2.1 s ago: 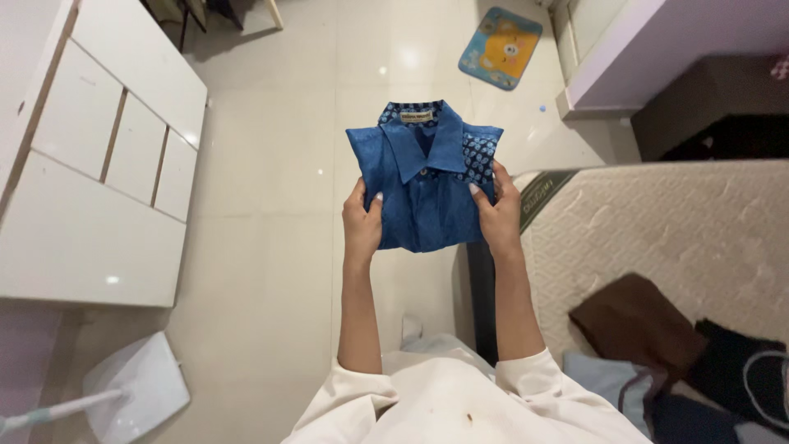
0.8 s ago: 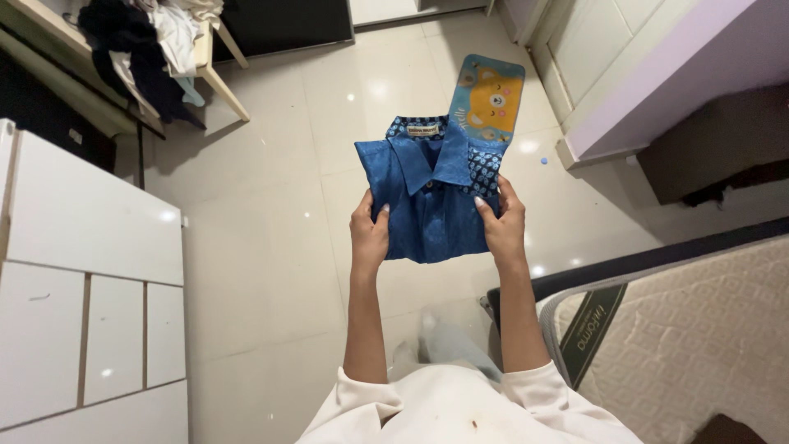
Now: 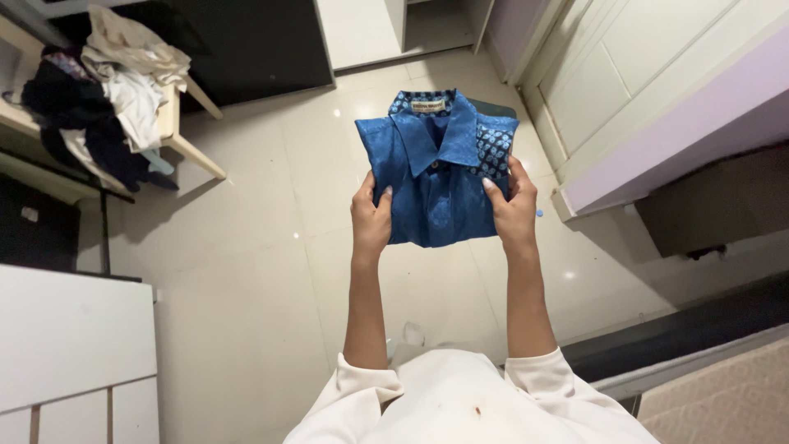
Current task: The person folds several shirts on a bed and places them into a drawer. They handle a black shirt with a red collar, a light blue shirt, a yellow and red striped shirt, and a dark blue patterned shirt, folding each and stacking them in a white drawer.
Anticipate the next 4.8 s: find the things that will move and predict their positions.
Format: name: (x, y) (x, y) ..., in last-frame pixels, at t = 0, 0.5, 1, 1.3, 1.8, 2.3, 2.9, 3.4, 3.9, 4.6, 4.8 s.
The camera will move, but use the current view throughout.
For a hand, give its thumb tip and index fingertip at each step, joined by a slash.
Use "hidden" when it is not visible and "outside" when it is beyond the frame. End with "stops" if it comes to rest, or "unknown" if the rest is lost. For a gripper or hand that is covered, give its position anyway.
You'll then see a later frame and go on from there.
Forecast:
folded dark blue patterned collared shirt: (436, 175) outside outside outside outside outside outside outside outside outside outside
left hand: (388, 188)/(387, 166) outside outside outside outside outside outside outside outside outside outside
right hand: (484, 182)/(497, 155) outside outside outside outside outside outside outside outside outside outside

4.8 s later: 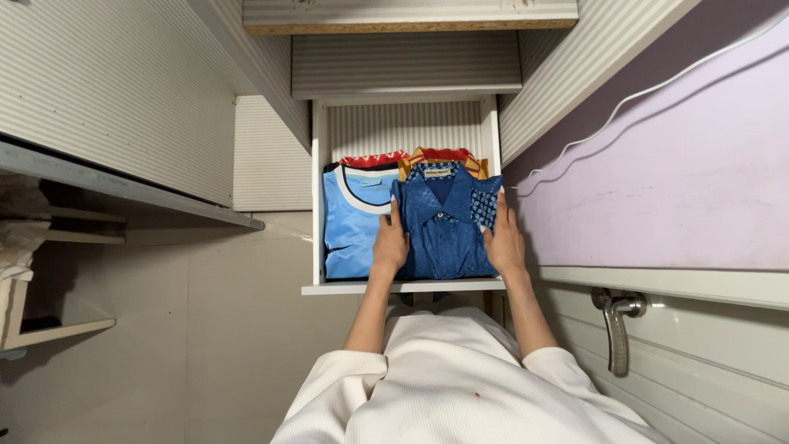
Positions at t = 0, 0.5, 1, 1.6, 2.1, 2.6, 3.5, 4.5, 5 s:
left hand: (405, 237)/(390, 199) (445, 250)/(432, 189) (440, 263)/(435, 194) (431, 264)/(435, 197) (424, 262)/(434, 198) (430, 238)/(426, 206) (187, 276)/(168, 250) outside outside
right hand: (486, 230)/(503, 191) (454, 237)/(464, 192) (444, 243)/(453, 195) (449, 264)/(448, 201) (455, 266)/(448, 202) (451, 228)/(452, 199) (216, 262)/(194, 227) outside outside

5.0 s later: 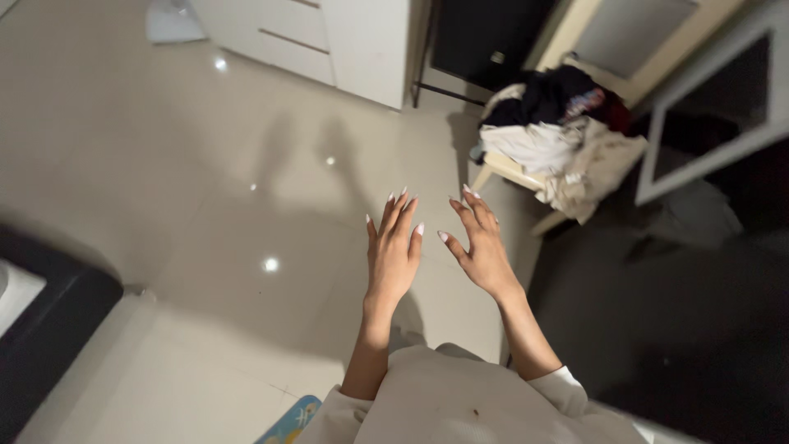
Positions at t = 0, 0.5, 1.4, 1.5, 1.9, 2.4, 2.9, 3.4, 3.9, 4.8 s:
left hand: (419, 227)/(413, 199) (340, 162)/(328, 139) (185, 70)/(165, 55) (168, 61)/(149, 47) (106, 9)/outside outside outside outside outside outside
right hand: (442, 236)/(452, 201) (366, 160)/(365, 125) (225, 67)/(209, 37) (206, 56)/(188, 26) outside outside outside outside outside outside

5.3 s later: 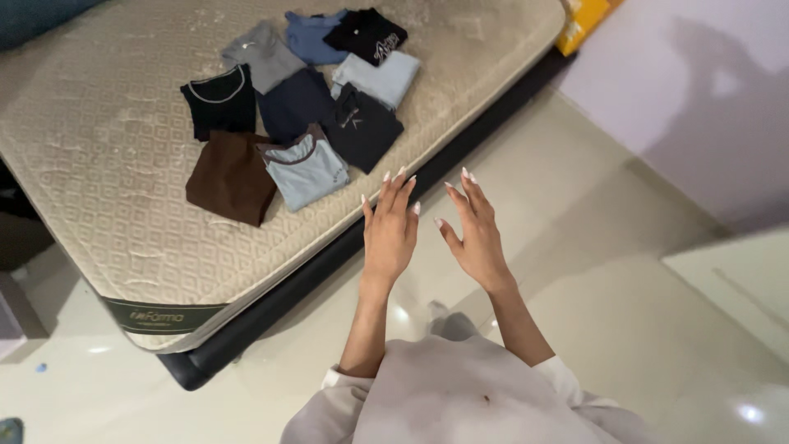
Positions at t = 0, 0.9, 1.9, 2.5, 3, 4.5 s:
left hand: (414, 210)/(412, 180) (393, 77)/(379, 55) (330, 12)/(314, 1) (343, 17)/(329, 13) (332, 35)/(316, 30) (213, 104)/(200, 97)
right hand: (439, 223)/(449, 186) (421, 80)/(415, 47) outside outside (354, 6)/outside (232, 78)/(226, 53)

